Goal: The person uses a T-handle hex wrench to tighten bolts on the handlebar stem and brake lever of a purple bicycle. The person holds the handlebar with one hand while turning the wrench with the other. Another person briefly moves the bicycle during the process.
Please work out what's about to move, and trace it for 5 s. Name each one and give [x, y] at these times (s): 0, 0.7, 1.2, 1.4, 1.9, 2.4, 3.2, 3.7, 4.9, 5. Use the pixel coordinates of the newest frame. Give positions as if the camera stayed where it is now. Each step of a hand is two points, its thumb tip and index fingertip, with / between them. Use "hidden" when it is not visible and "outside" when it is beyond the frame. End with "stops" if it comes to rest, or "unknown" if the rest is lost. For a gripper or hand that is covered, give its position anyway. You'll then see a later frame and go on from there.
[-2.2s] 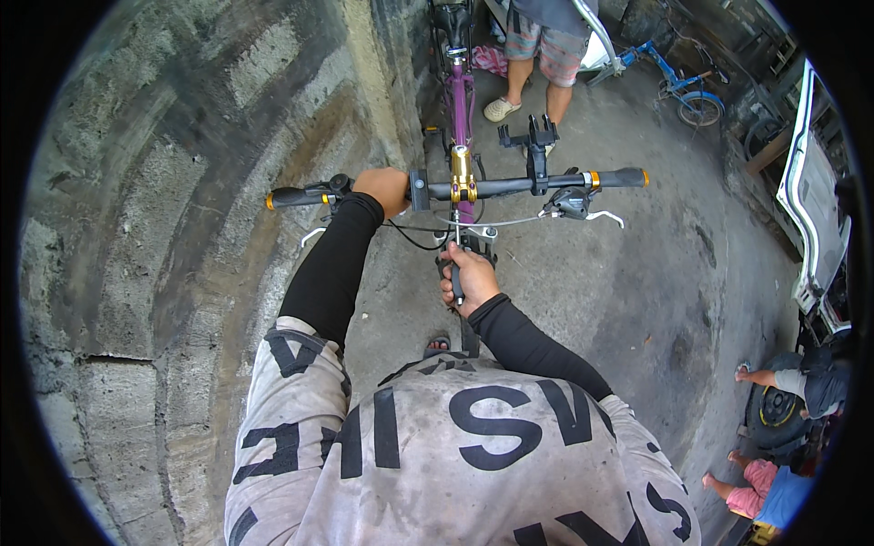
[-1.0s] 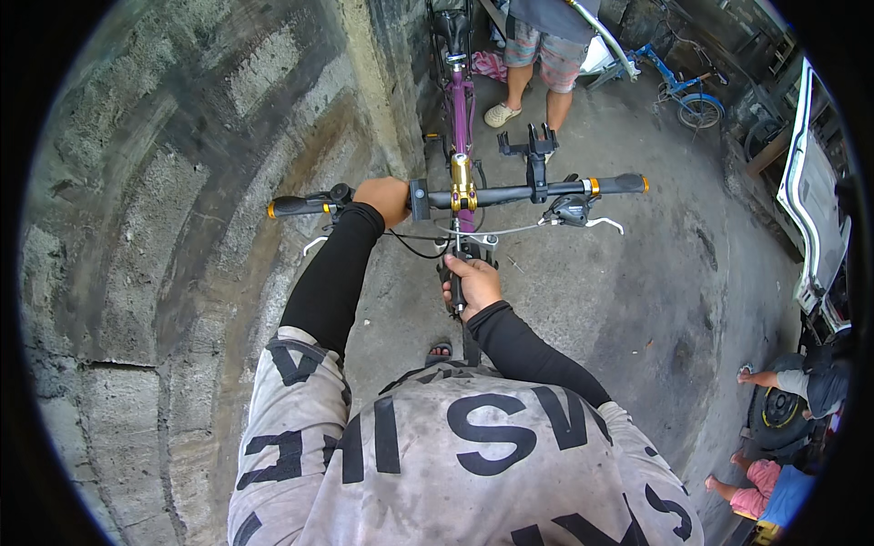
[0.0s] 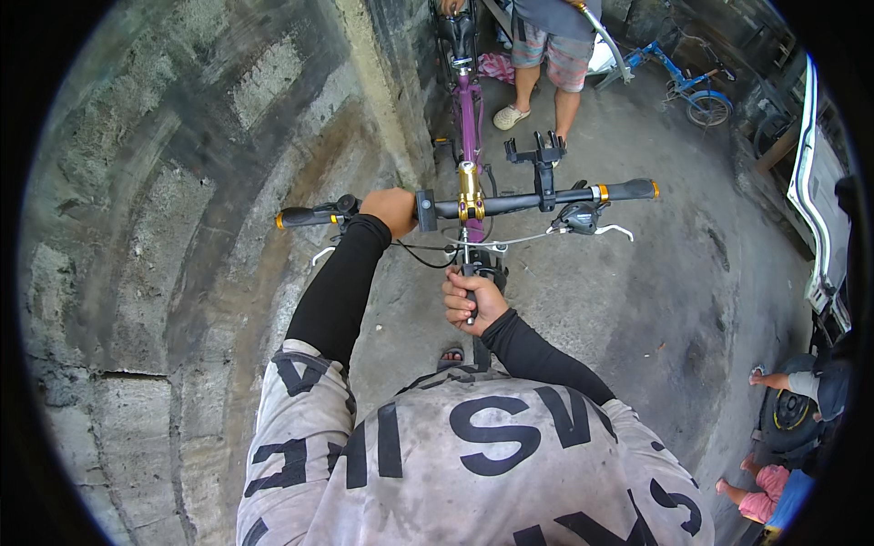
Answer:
right hand: [454, 272]/[450, 274] [469, 262]/[453, 272] [476, 263]/[455, 269] [458, 265]/[455, 277] [472, 263]/[456, 274] [471, 269]/[456, 272] [476, 267]/[459, 274] [474, 269]/[462, 279] [481, 277]/[476, 285] [483, 277]/[476, 285]

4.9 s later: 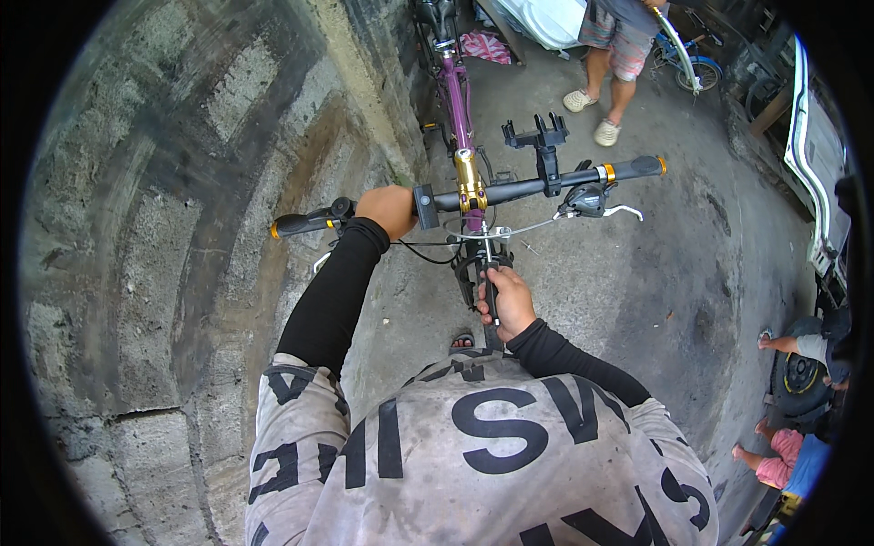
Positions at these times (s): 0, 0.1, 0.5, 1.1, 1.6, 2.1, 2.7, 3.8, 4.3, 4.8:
right hand: [490, 269]/[485, 277] [491, 268]/[485, 276] [509, 265]/[497, 271] [498, 259]/[489, 270] [500, 255]/[487, 267] [501, 247]/[486, 264] [504, 244]/[487, 262] [499, 249]/[489, 260] [497, 248]/[485, 254] [498, 247]/[491, 249]

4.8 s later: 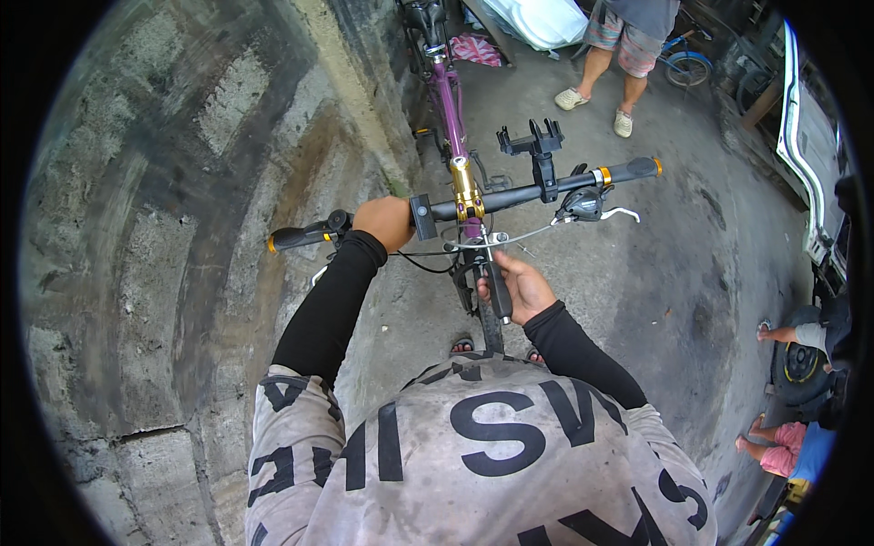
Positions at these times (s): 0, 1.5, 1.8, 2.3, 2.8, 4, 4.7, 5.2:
black-handled hex driver: [497, 285] [488, 288] [491, 268] [491, 270] [492, 284] [481, 308] [481, 273] [477, 273]
right hand: [496, 254]/[489, 257] [490, 288]/[494, 275] [487, 283]/[495, 274] [488, 288]/[501, 268] [489, 289]/[480, 279] [479, 331]/[484, 319] [479, 294]/[494, 278] [472, 284]/[483, 277]

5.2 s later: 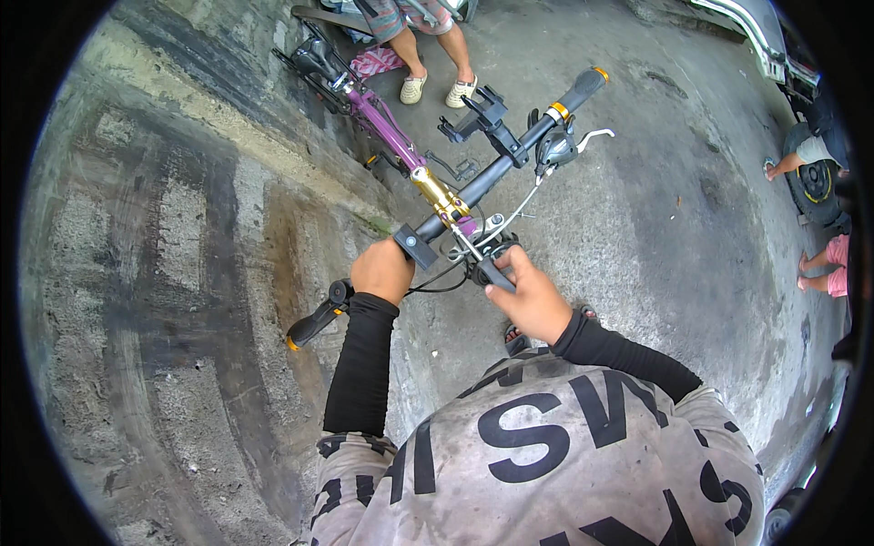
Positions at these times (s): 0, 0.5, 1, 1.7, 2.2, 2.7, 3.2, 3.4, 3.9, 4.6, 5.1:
black-handled hex driver: [492, 270] [496, 279] [498, 279] stops
left hand: [406, 256]/[397, 256] [408, 254]/[397, 256] [401, 257]/[383, 225] [472, 260]/[498, 254] [482, 266]/[508, 258] [482, 267]/[516, 257] [475, 260]/[518, 250] [493, 260]/[515, 265] [486, 269]/[507, 263] [489, 263]/[520, 260] [487, 263]/[511, 268]
right hand: [493, 284]/[499, 271] [495, 260]/[491, 277] [497, 256]/[490, 270] [512, 253]/[496, 268] [524, 286]/[512, 289] [525, 288]/[505, 297] [527, 291]/[506, 302] [526, 285]/[512, 295] [531, 274]/[507, 296] [529, 281]/[513, 301] [520, 283]/[515, 289]

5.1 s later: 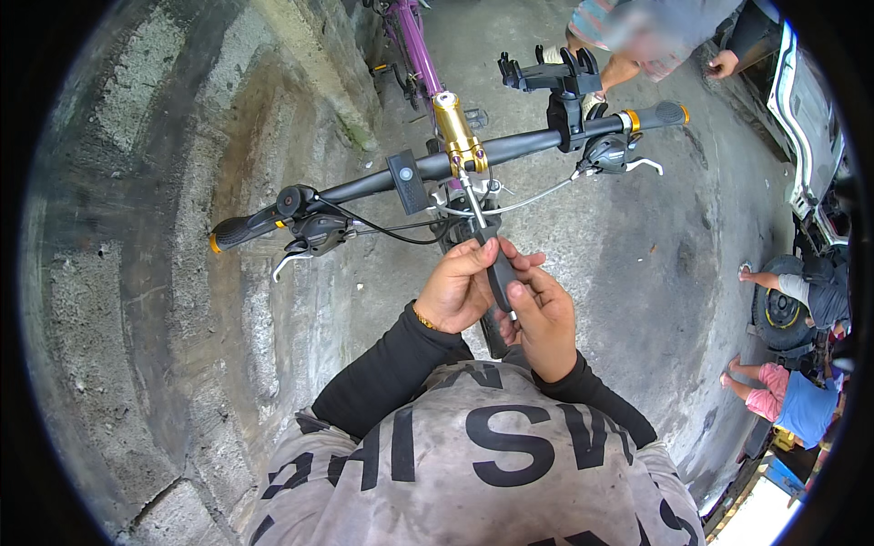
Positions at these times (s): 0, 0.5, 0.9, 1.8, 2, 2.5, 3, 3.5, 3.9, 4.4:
black-handled hex driver: [493, 263] [485, 267] [464, 263] hidden hidden hidden hidden [460, 234] [461, 252] [478, 264]
small metal sliding T-bar: hidden hidden [517, 191] [517, 191] [508, 190] [496, 185] [539, 226] [562, 292] [544, 328] [512, 337]
left hand: [486, 238]/[508, 255] [488, 237]/[500, 253] [439, 226]/[470, 224] [417, 322]/[416, 297] [392, 353]/[384, 344] [399, 449]/[397, 452] [399, 418]/[394, 418] [428, 291]/[440, 278] [444, 229]/[476, 228] [467, 213]/[487, 253]
right hand: [514, 277]/[500, 278] [514, 271]/[478, 283] [535, 302]/[520, 297] [538, 231]/[537, 227] [516, 199]/[514, 195] [498, 194]/[496, 186] [539, 231]/[539, 229] [547, 290]/[548, 281] [522, 326]/[530, 313] [485, 326]/[500, 331]

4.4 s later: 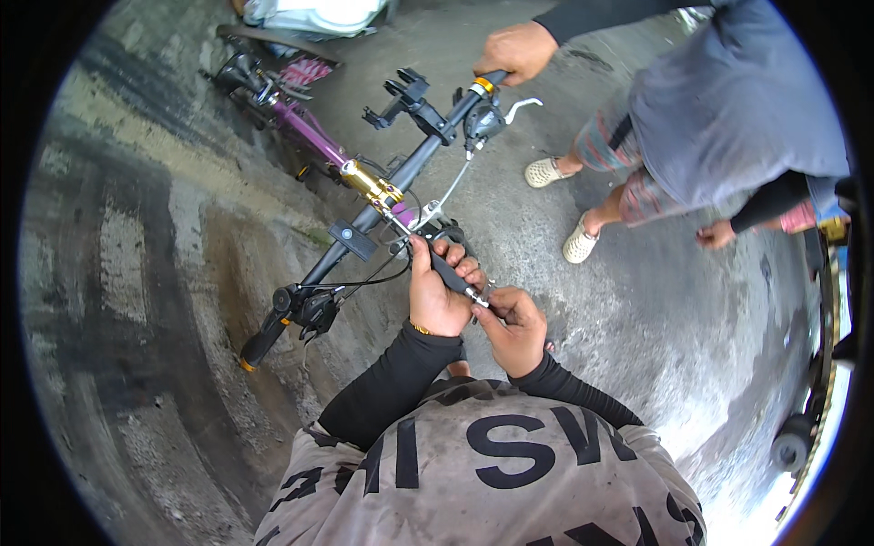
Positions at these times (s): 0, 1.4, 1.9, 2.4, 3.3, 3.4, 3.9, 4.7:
black-handled hex driver: [442, 268] [453, 264] [450, 259] [454, 264] [453, 256] [456, 255] [448, 258] [454, 264]
small metal sliding T-bar: [483, 298] [466, 307] [447, 320] [472, 293] [456, 292] [454, 292] [447, 302] [444, 303]
left hand: [407, 236]/[438, 254] [427, 232]/[440, 244] [430, 235]/[445, 241] [435, 227]/[447, 244] [441, 221]/[447, 242] [439, 222]/[446, 244] [435, 222]/[441, 245] [426, 209]/[427, 240]
right hand: [475, 309]/[489, 305] [492, 296]/[513, 260] [437, 307]/[454, 257] [510, 244]/[470, 253] [470, 290]/[447, 280] [465, 292]/[450, 281] [451, 279]/[493, 254] [494, 309]/[488, 277]

